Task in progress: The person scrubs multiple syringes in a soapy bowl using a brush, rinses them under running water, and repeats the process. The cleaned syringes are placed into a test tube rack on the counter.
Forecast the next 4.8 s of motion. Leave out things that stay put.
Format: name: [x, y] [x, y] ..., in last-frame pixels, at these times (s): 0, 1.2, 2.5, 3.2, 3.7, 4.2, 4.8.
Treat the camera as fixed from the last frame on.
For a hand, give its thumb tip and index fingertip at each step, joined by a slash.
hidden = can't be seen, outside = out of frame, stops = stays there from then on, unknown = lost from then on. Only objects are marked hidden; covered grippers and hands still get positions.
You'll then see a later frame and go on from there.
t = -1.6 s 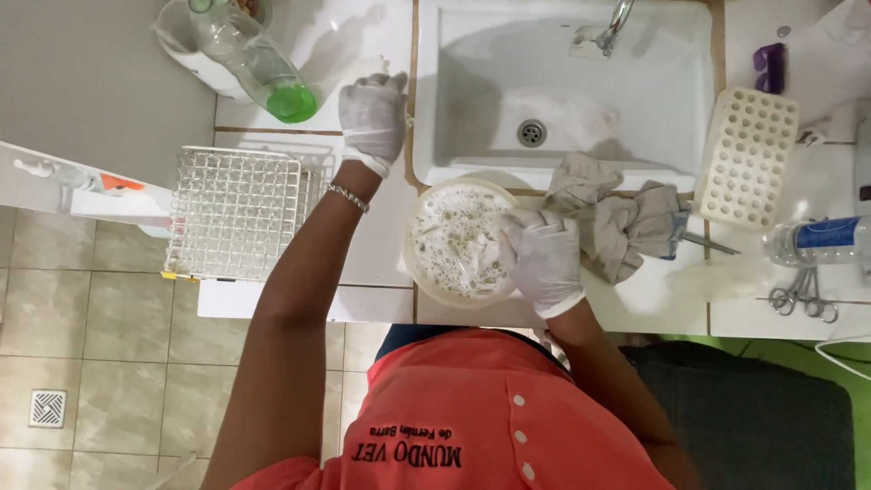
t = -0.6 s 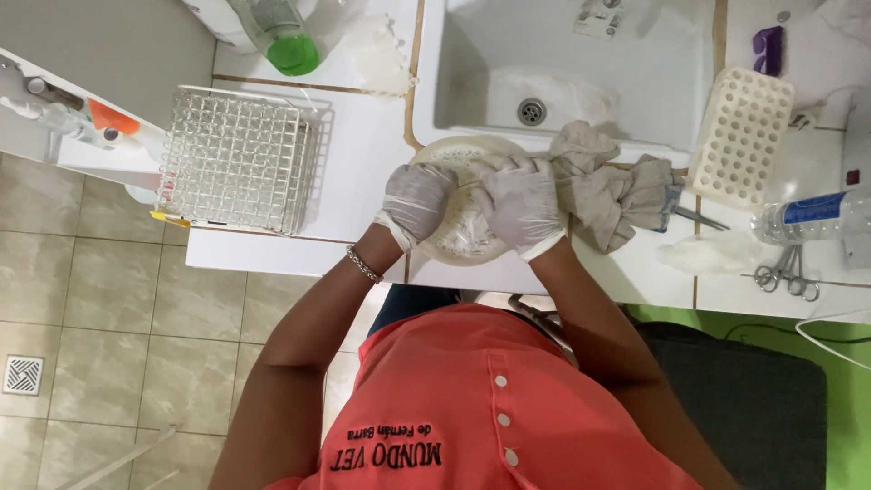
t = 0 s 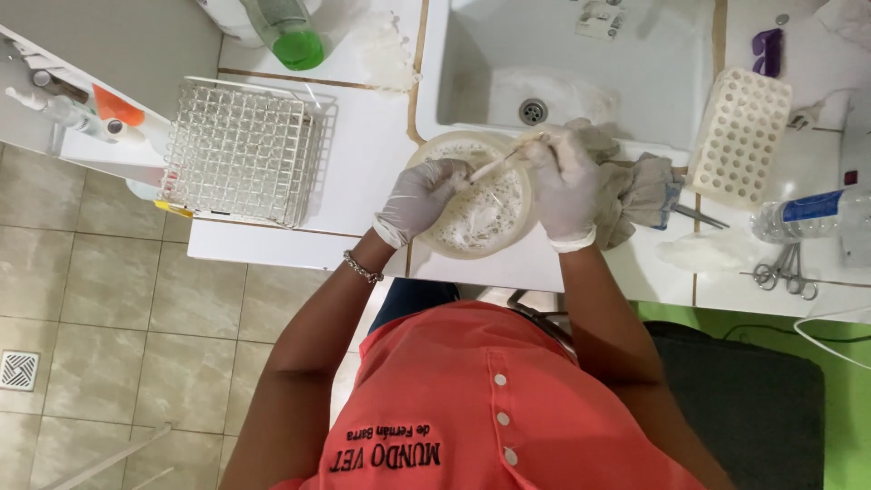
thin wire tube brush: [508, 157] [498, 163] [499, 161] [494, 169] [509, 153] [495, 162] hidden
small clear plastic tube: [476, 176] [473, 175] [475, 177] [473, 182] [461, 178] stops
left hand: [465, 180]/[472, 166] [470, 185]/[472, 172] [470, 194]/[473, 179] [479, 193]/[480, 176] [474, 197]/[475, 182] [453, 203]/[453, 188] [460, 190]/[461, 177]
right hand: [525, 139]/[525, 141] [515, 145]/[509, 144] [525, 136]/[522, 137] [515, 145]/[514, 143] [554, 125]/[550, 123] [504, 166]/[530, 136] [478, 175]/[487, 168]

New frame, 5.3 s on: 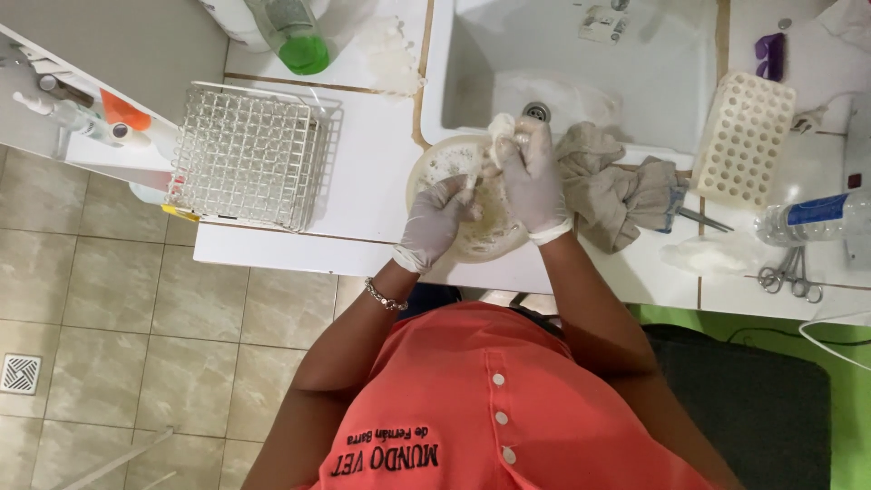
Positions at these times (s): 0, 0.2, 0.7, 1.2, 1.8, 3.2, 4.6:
small white scrubbing pad: [502, 133] [486, 169] [477, 173] [482, 210] hidden hidden hidden
small clear plastic tube: [472, 177] [471, 184] [470, 195] hidden hidden [514, 166] [439, 73]
left hand: [475, 189]/[480, 177] [474, 189]/[482, 178] [479, 197]/[486, 205] [460, 206]/[465, 190] [445, 193]/[449, 167] [451, 214]/[455, 202] [455, 215]/[451, 226]
right hand: [501, 138]/[507, 123] [469, 162]/[468, 156] [470, 174]/[471, 163] [478, 215]/[491, 208] [485, 205]/[491, 200] [496, 177]/[504, 162] [441, 88]/[446, 83]

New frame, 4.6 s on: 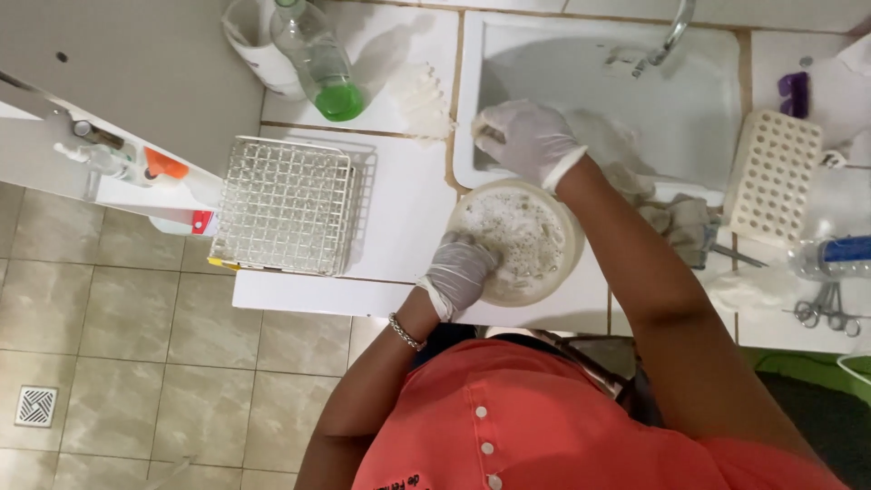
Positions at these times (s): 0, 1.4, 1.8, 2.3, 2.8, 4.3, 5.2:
thin wire tube brush: hidden [552, 226] [555, 232] [546, 231] [544, 224] [546, 226] [498, 213]
small clear plastic tube: hidden [480, 223] [481, 222] [507, 226] [488, 222] [461, 219] [477, 215]
left hand: [490, 261]/[485, 271] [488, 224]/[485, 214] [491, 220]/[485, 206] [514, 227]/[503, 215] [502, 228]/[490, 217] [477, 220]/[473, 213] [488, 230]/[492, 211]
right hand: [480, 143]/[483, 136] [597, 223]/[588, 215] [600, 228]/[595, 221] [567, 229]/[564, 223] [573, 222]/[571, 213] [585, 223]/[584, 214] [527, 211]/[520, 193]

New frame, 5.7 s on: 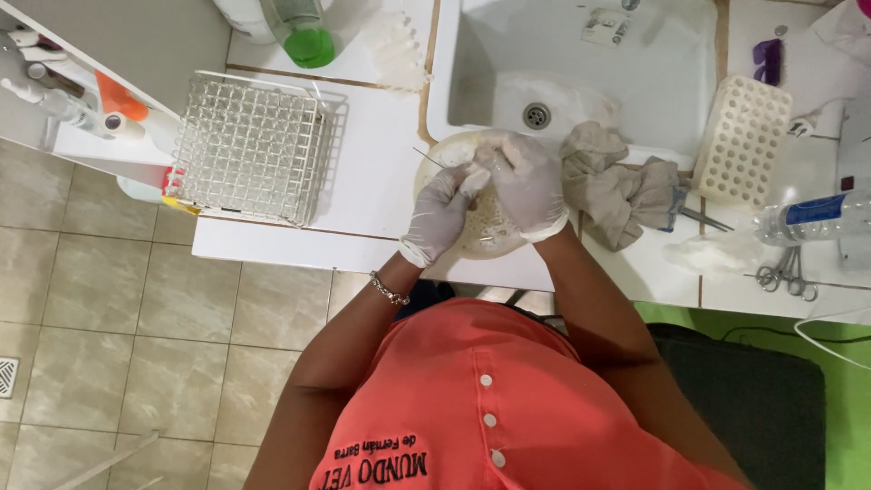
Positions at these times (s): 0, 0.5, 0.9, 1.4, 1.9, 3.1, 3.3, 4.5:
thin wire tube brush: [441, 165] [435, 164] [434, 166] [432, 168] [431, 170] [431, 170] [431, 170] [461, 152]
small clear plastic tube: [465, 177] [475, 164] [464, 174] [476, 172] [489, 170] [425, 74] [396, 58] hidden
left hand: [479, 178]/[483, 169] [482, 180]/[482, 165] [462, 188]/[468, 169] [449, 191]/[455, 181] [447, 190]/[456, 177] [462, 224]/[462, 237] [491, 205]/[477, 192] [464, 214]/[472, 200]
right hand: [478, 149]/[481, 147] [490, 171]/[490, 163] [489, 187]/[496, 184] [495, 178]/[504, 178] [481, 185]/[500, 171] [438, 67]/[435, 64] [411, 58]/[401, 56] [448, 161]/[456, 154]

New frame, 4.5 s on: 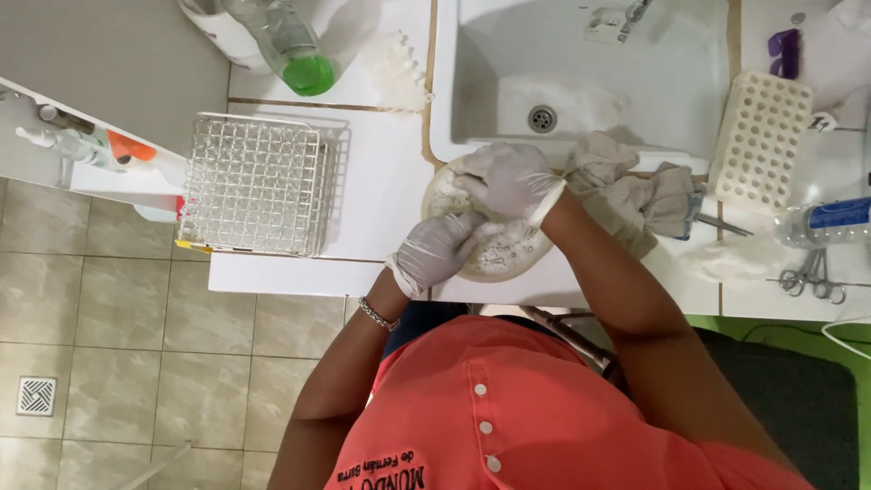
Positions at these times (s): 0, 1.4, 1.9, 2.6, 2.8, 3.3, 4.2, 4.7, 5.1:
thin wire tube brush: [470, 178] [545, 200] [535, 202] [527, 197] [514, 208] [520, 199] [554, 186] [554, 188] [517, 219]
small clear plastic tube: [472, 220] [469, 194] [488, 197] [500, 208] [492, 208] [495, 207] [504, 208] [467, 203] [452, 188]
left hand: [476, 238]/[483, 224] [470, 200]/[454, 184] [487, 203]/[474, 190] [500, 215]/[495, 205] [502, 211]/[501, 200] [500, 211]/[502, 195] [505, 211]/[509, 202] [471, 204]/[473, 179] [454, 186]/[458, 176]
right hand: [458, 184]/[465, 176] [579, 174]/[592, 178] [563, 177]/[575, 178] [552, 166]/[580, 156] [521, 188]/[543, 162] [537, 173]/[540, 162] [615, 143]/[608, 140] [625, 145]/[616, 138] [522, 202]/[528, 186]

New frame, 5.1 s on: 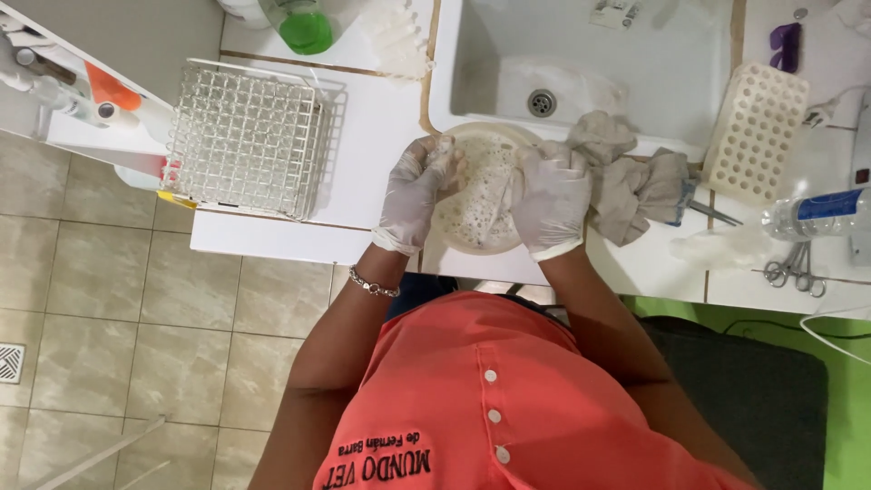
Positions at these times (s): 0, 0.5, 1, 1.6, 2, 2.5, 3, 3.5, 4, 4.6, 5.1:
thin wire tube brush: [509, 188] [467, 221] hidden hidden hidden hidden hidden hidden hidden hidden hidden
small white scrubbing pad: hidden hidden [497, 159] [505, 149] [521, 133] [499, 155] [500, 150] [495, 152] [492, 182] [492, 186] hidden
small clear plastic tube: [445, 151] [449, 150] [461, 151] [489, 169] [493, 175] [482, 169] [486, 176] [485, 180] [476, 175] hidden hidden
left hand: [448, 148]/[453, 140] [460, 158]/[459, 141] [466, 148]/[472, 152] [489, 181]/[494, 162] [483, 188]/[486, 170] [487, 171]/[496, 161] [489, 181]/[498, 170] [492, 184]/[495, 191] [466, 176]/[472, 145] [466, 176]/[467, 145] [461, 170]/[465, 152]
right hand: [515, 173]/[523, 156] [503, 187]/[509, 190] [508, 160]/[515, 155] [512, 160]/[527, 156] [536, 134]/[554, 129] [487, 160]/[501, 151] [501, 146]/[493, 145] [489, 142]/[491, 153] [490, 194]/[498, 173] [502, 175]/[510, 163] [494, 176]/[501, 183]

